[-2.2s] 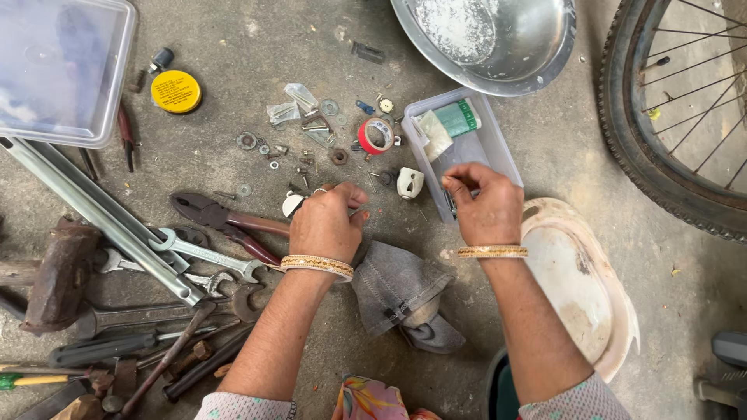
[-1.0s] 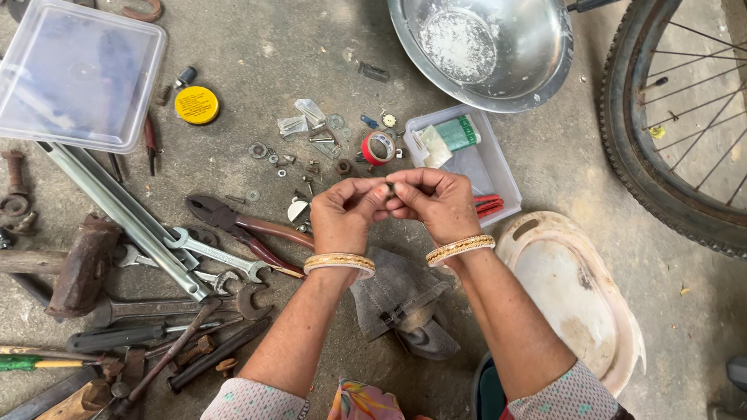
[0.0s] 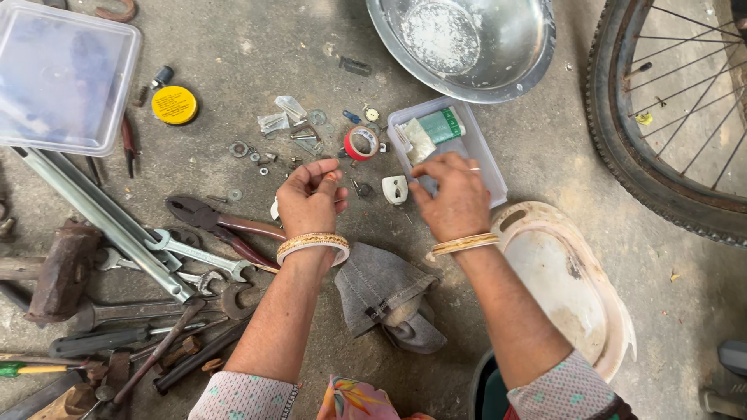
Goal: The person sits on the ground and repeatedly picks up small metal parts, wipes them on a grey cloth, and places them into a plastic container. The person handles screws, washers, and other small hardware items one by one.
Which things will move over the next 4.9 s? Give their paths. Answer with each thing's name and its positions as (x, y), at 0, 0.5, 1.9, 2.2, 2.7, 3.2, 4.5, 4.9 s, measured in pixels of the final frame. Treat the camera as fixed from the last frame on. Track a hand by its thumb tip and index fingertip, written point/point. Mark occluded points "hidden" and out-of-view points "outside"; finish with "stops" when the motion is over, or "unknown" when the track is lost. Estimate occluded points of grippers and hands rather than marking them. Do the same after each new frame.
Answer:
small black cap: (423, 180) (446, 177) stops
black rubber washer: (364, 190) (368, 194) (433, 182) stops
thin steel screw: (355, 184) (355, 184) (361, 191) (361, 188) (346, 201) (353, 191) hidden hidden
left hand: (336, 173)/(337, 166) (332, 185)/(333, 176) (345, 188)/(344, 181) (338, 187)/(337, 183) (345, 207)/(340, 188) (345, 183)/(350, 184) (362, 184)/(354, 172) (365, 181)/(357, 168)
right hand: (412, 188)/(415, 177) (370, 207)/(369, 186) (367, 198)/(371, 188) (365, 196)/(369, 187) (359, 202)/(360, 195) (359, 196)/(353, 184) (376, 170)/(374, 153) (371, 163)/(373, 157)

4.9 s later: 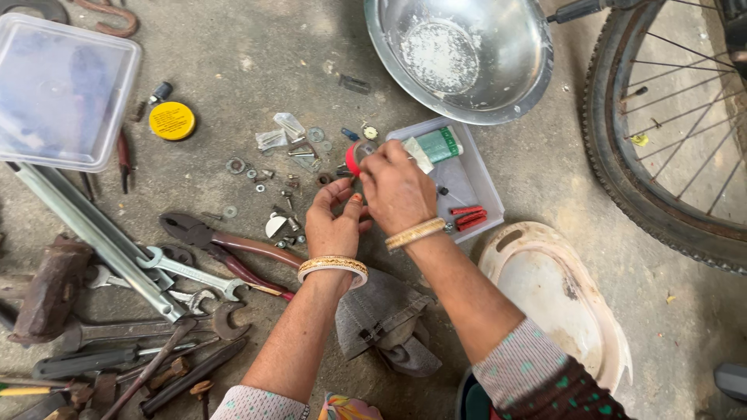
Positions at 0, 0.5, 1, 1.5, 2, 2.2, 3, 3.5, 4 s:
red tape roll: (360, 157) (449, 166) (451, 171) stops
rusty round nut: (324, 178) (324, 178) (324, 178) (321, 182) (316, 200) (301, 205) (345, 163) (441, 101) (411, 71)
left hand: (357, 195)/(349, 182) (423, 210)/(408, 177) (414, 215)/(400, 185) (308, 206)/(293, 183) (315, 213)/(311, 186) (307, 215)/(297, 190) (313, 205)/(311, 196) (324, 206)/(327, 196) (318, 208)/(322, 201)
right hand: (363, 177)/(365, 171) (452, 180)/(450, 171) (431, 176)/(435, 165) (328, 194)/(321, 168) (325, 200)/(318, 208) (313, 200)/(308, 204) (339, 166)/(342, 150) (453, 102)/(440, 96) (360, 186)/(356, 182)

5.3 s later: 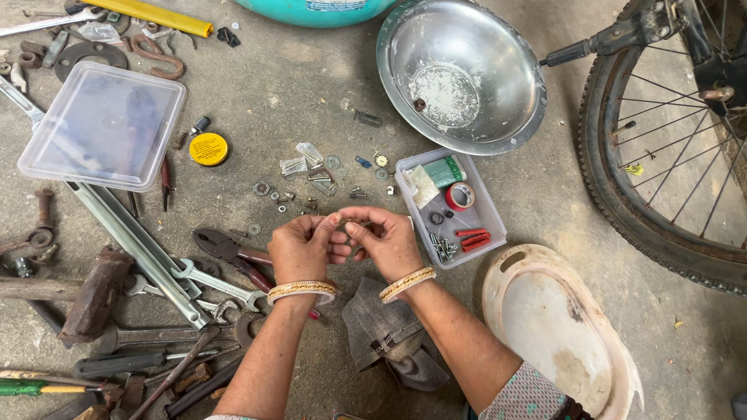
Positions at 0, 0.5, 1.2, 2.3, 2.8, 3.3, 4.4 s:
rusty screw: (345, 220) (362, 224) (451, 123) (433, 110) stops
dark slim screw: (357, 195) (357, 195) hidden (357, 207) (357, 220) (442, 210) hidden
left hand: (336, 215)/(339, 223) (354, 201)/(355, 231) (369, 201)/(373, 195) (335, 226)/(333, 207) (348, 211)/(356, 214) (390, 221)/(392, 223) (335, 225)/(341, 224)
right hand: (351, 225)/(344, 212) (369, 217)/(364, 220) (458, 127)/(451, 120) (364, 209)/(366, 202) (365, 224)/(360, 211) (445, 213)/(442, 207) (363, 193)/(355, 180)

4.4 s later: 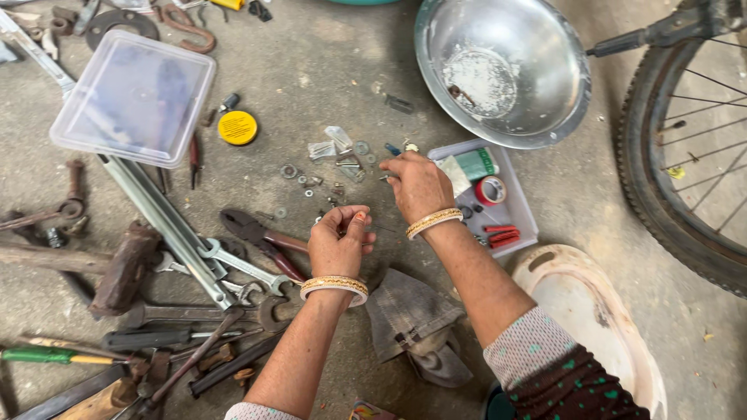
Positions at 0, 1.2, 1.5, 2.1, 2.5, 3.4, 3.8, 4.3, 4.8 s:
short silver screw: (384, 178) (404, 227) (454, 199) hidden hidden hidden hidden hidden hidden
small brass-toned screw: (338, 188) (338, 188) (338, 188) (338, 188) (338, 188) (348, 203) (360, 197) (445, 183) (454, 221)
left hand: (361, 212)/(367, 211) (395, 221)/(400, 224) (423, 225)/(425, 219) (394, 223)/(396, 217) (310, 208)/(311, 201) (328, 216)/(330, 207) (337, 219)/(336, 209) (390, 220)/(393, 210) (441, 250)/(442, 228)
right hand: (391, 181)/(383, 167) (407, 217)/(402, 219) (456, 197)/(451, 197) (427, 194)/(429, 193) (351, 196)/(349, 187) (354, 202)/(353, 199) (364, 192)/(354, 206) (454, 175)/(445, 178) (453, 217)/(453, 209)

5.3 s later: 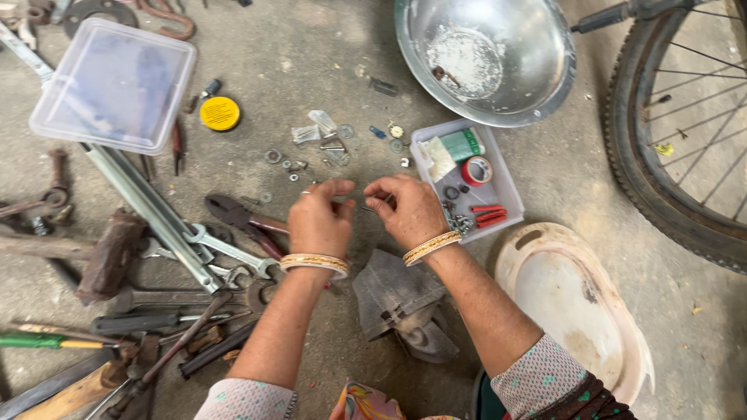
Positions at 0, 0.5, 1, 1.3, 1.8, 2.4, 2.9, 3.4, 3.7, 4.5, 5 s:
half-round metal plate: (307, 210) (307, 211) (364, 202) (381, 197) (397, 247) (400, 223) (402, 231) (485, 186) (479, 196) (475, 201) (475, 201)
left hand: (348, 203)/(348, 187) (309, 224)/(301, 206) (362, 206)/(362, 194) (381, 208)/(383, 203) (379, 272)/(369, 253) (386, 251)/(375, 243) (384, 249)/(373, 234) (459, 239)/(463, 209) (464, 240)/(466, 211) (305, 199)/(312, 187) (308, 216)/(308, 195)
right hand: (368, 203)/(369, 193) (345, 212)/(341, 203) (366, 187)/(358, 195) (388, 196)/(380, 191) (395, 243)/(387, 238) (400, 228)/(397, 224) (404, 229)/(399, 215) (491, 187)/(490, 178) (487, 192)/(482, 185) (343, 205)/(348, 200) (330, 219)/(326, 207)

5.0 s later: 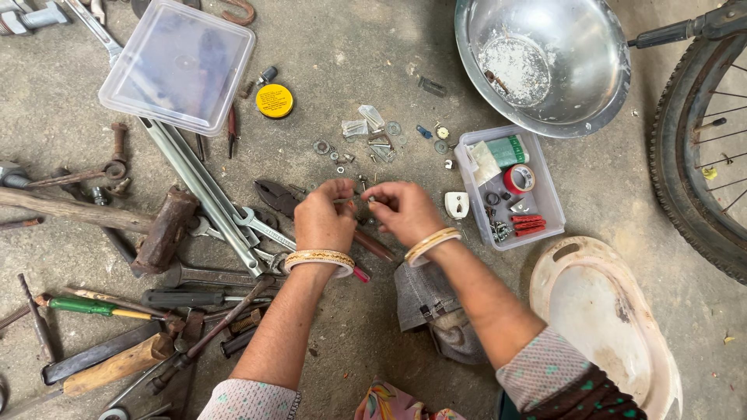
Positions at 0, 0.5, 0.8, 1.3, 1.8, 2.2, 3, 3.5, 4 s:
short silver bolt: (371, 199) (404, 202) (433, 223) (439, 230) (445, 225) (456, 214) (459, 209) hidden hidden
small steel screw: hidden hidden hidden hidden (368, 217) (368, 217) (368, 217) (368, 220) (420, 225)
left hand: (348, 206)/(350, 185) (402, 210)/(392, 196) (421, 255)/(411, 240) (413, 244)/(418, 221) (437, 250)/(437, 242) (434, 244)/(439, 228) (454, 223)/(463, 207) (352, 203)/(358, 192) (410, 239)/(406, 227)
right hand: (368, 210)/(365, 199) (403, 185)/(398, 199) (428, 214)/(424, 213) (439, 231)/(441, 230) (449, 229)/(442, 224) (464, 226)/(458, 216) (457, 197)/(461, 193) (378, 220)/(375, 211) (424, 224)/(424, 218)

